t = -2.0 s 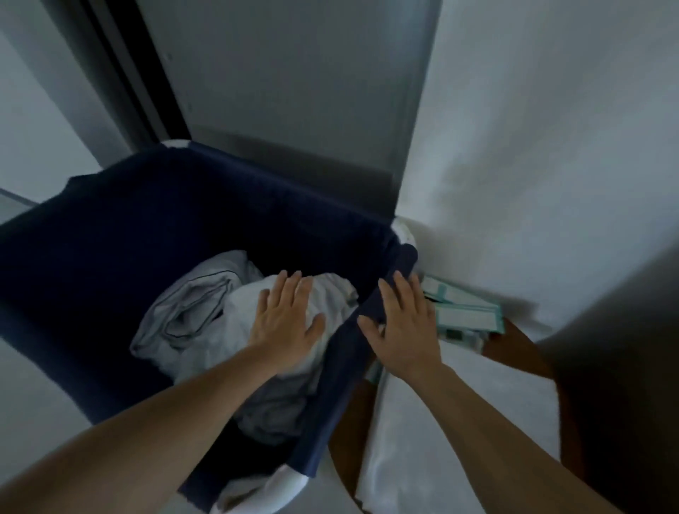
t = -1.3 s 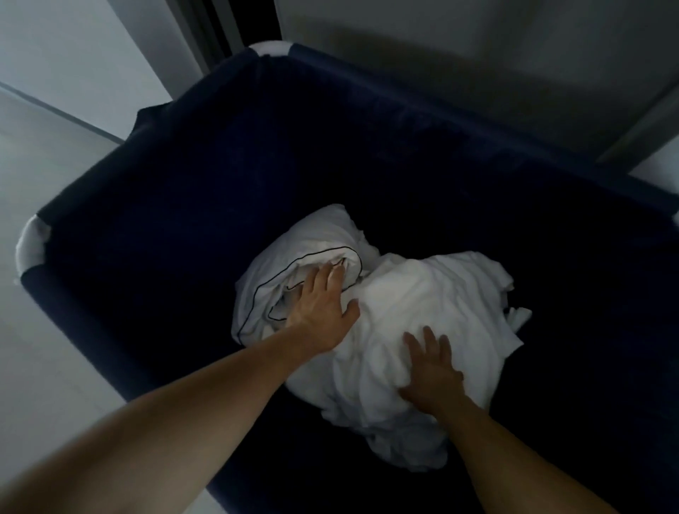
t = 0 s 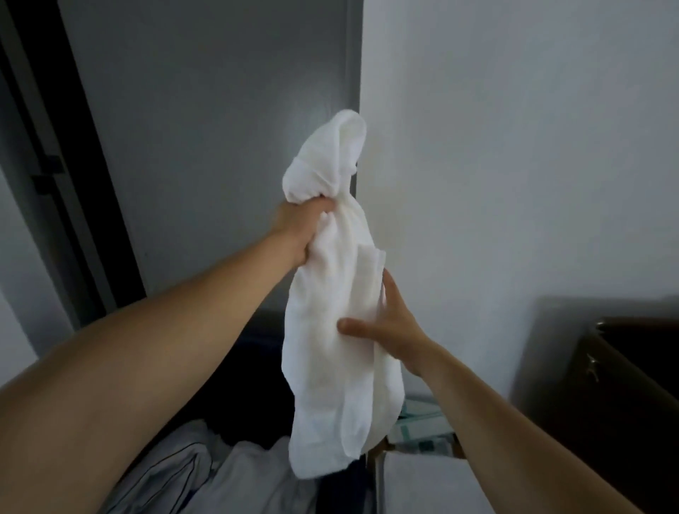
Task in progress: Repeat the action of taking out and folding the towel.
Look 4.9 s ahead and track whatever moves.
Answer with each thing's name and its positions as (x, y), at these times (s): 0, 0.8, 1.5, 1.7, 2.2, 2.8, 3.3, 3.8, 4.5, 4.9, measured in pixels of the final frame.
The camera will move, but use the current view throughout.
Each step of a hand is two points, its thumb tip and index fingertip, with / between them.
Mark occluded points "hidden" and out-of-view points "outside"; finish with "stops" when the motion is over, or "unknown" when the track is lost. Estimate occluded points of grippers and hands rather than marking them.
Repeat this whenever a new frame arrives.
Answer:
white towel: (334, 307) (481, 316) (490, 396) (490, 404) (471, 425) (484, 403) (469, 410) (471, 404) (473, 435) (479, 425)
left hand: (337, 205)/(327, 206) (459, 207)/(454, 213) (471, 320)/(469, 326) (489, 379)/(467, 404) (529, 336)/(527, 333) (511, 286)/(517, 291) (534, 279)/(571, 297) (451, 304)/(455, 309) (549, 319)/(538, 327) (456, 347)/(458, 351)
right hand: (335, 320)/(370, 265) (524, 291)/(530, 289) (548, 301)/(557, 297) (544, 301)/(560, 301) (524, 322)/(530, 308) (535, 318)/(539, 312) (522, 360)/(503, 338) (565, 327)/(564, 325) (526, 344)/(525, 330) (576, 324)/(582, 325)

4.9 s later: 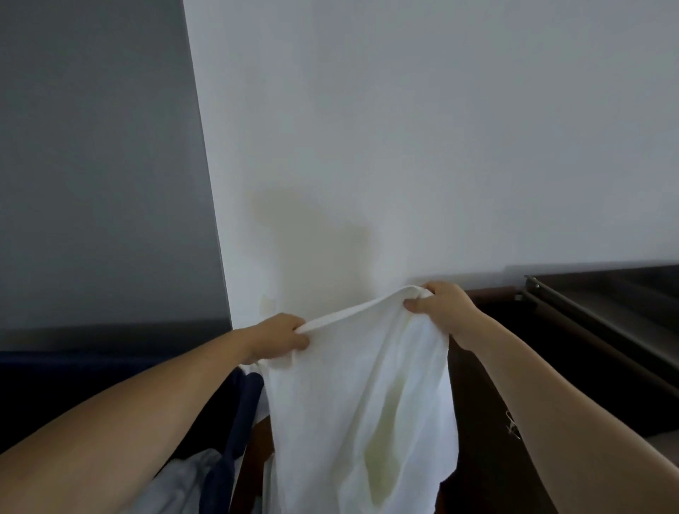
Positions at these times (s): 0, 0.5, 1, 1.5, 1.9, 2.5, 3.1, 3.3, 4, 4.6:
white towel: (363, 408) (365, 429) (358, 414) (351, 413) (357, 407) (369, 407) (368, 414) (358, 399) (352, 397) (349, 417)
left hand: (304, 342)/(305, 346) (388, 331)/(388, 333) (358, 326)/(372, 316) (348, 326)/(359, 317) (338, 320)/(350, 311) (332, 317)/(339, 322) (361, 329)/(368, 329) (322, 317)/(329, 314) (304, 306)/(315, 313) (355, 317)/(364, 327)
right hand: (405, 305)/(412, 305) (382, 310)/(383, 313) (381, 310)/(388, 292) (385, 306)/(385, 289) (405, 315)/(410, 312) (407, 304)/(424, 313) (371, 325)/(388, 319) (406, 330)/(424, 329) (393, 323)/(393, 315) (368, 339)/(357, 328)

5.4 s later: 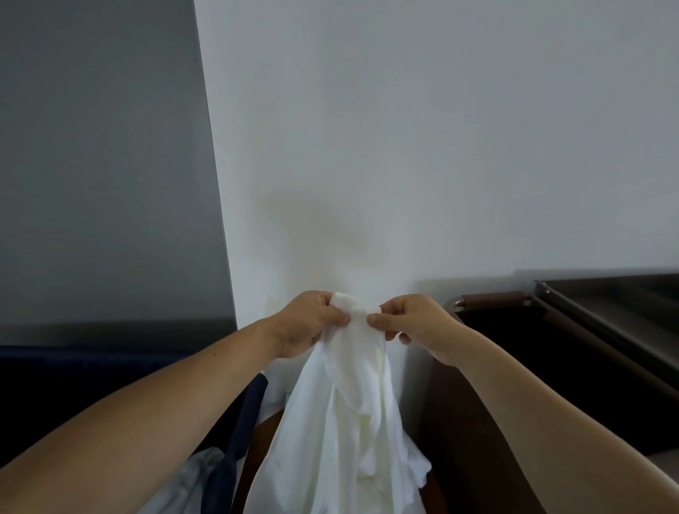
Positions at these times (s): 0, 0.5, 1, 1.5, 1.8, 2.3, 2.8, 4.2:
white towel: (345, 419) (335, 406) (342, 423) (352, 414) (352, 407) (375, 345) (385, 339) (374, 353)
left hand: (346, 323)/(359, 315) (331, 286)/(340, 289) (351, 312)/(362, 319) (355, 318)/(378, 315) (356, 303)/(360, 271) (341, 290)/(335, 263) (353, 302)/(353, 307) (300, 321)/(297, 318)
right hand: (368, 322)/(374, 324) (364, 335)/(360, 337) (350, 306)/(360, 305) (353, 300)/(356, 277) (354, 287)/(362, 281) (414, 161)/(418, 165) (407, 134)/(411, 138) (465, 158)/(473, 157)

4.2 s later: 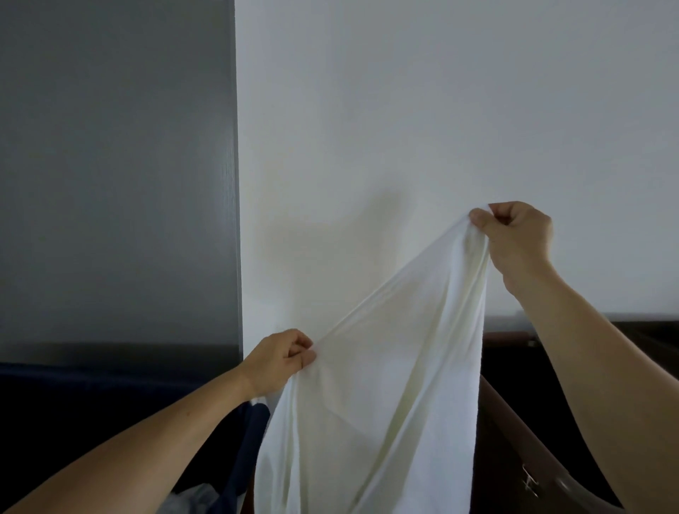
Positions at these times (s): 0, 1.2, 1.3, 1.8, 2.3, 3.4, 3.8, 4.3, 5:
white towel: (387, 387) (382, 410) (379, 409) (388, 384) (398, 389) (400, 391) (395, 393) (382, 392) (361, 426)
left hand: (315, 351)/(312, 349) (393, 315)/(400, 323) (390, 320)/(395, 320) (339, 352)/(335, 352) (333, 382)/(335, 365) (284, 358)/(276, 376) (276, 355)/(271, 359) (256, 369)/(267, 374) (262, 359)/(264, 358)
right hand: (475, 208)/(483, 208) (402, 273)/(409, 278) (399, 275)/(405, 281) (425, 228)/(431, 236) (446, 226)/(450, 233) (493, 237)/(496, 243) (497, 246)/(500, 251) (471, 251)/(473, 256) (432, 305)/(436, 317)

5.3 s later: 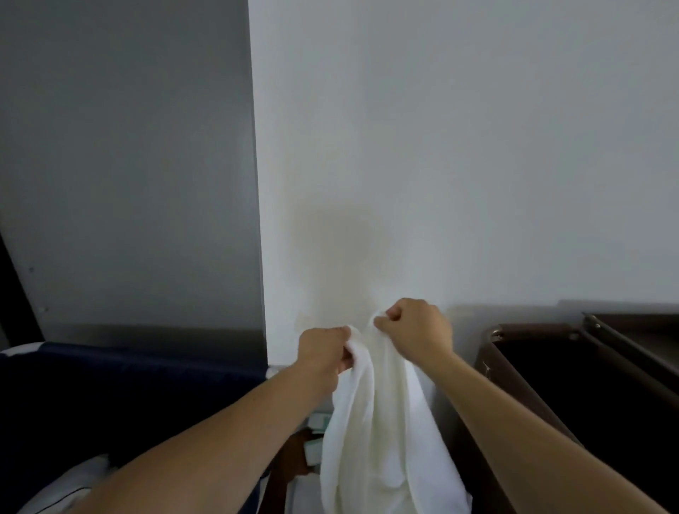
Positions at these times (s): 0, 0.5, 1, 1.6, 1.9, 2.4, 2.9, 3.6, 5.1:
white towel: (382, 429) (394, 447) (413, 408) (392, 358) (383, 372) (354, 368) (338, 376) (337, 358) (372, 340)
left hand: (350, 337)/(352, 340) (375, 340)/(384, 347) (381, 245)/(391, 248) (397, 185)/(410, 183) (381, 205)/(398, 202) (352, 197)/(365, 188) (308, 214)/(321, 206) (284, 223)/(293, 215) (242, 172)/(251, 169)
right hand: (383, 317)/(393, 334) (379, 326)/(380, 342) (404, 286)/(401, 263) (464, 277)/(453, 275) (436, 295)/(410, 291) (373, 397)/(343, 383) (394, 398)/(387, 375) (455, 360)/(464, 357) (498, 192)/(493, 199)

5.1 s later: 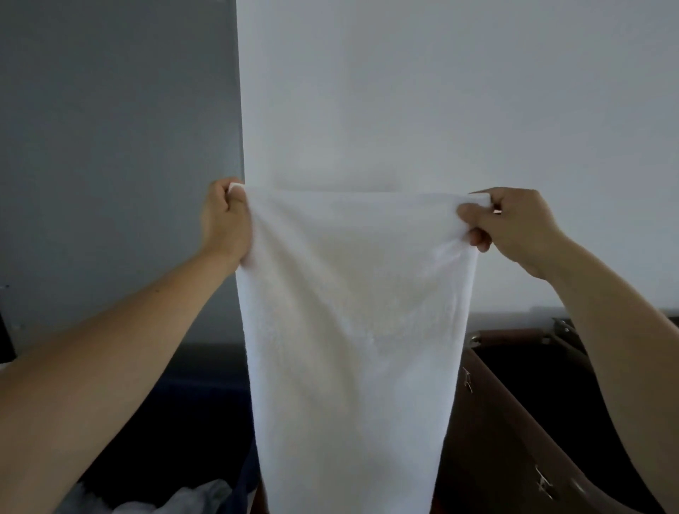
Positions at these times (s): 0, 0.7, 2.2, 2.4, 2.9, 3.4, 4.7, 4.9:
white towel: (355, 344) (358, 344) (373, 353) (374, 349) (381, 304) (401, 379) outside outside
left hand: (232, 189)/(240, 186) (277, 212)/(276, 220) (283, 212)/(279, 212) (285, 206)/(283, 208) (298, 186)/(295, 189) (280, 265)/(280, 266) outside outside
right hand: (465, 207)/(461, 213) (477, 203)/(475, 215) (480, 210)/(488, 213) (472, 207)/(478, 210) (478, 191)/(482, 192) (521, 263)/(529, 264) outside outside

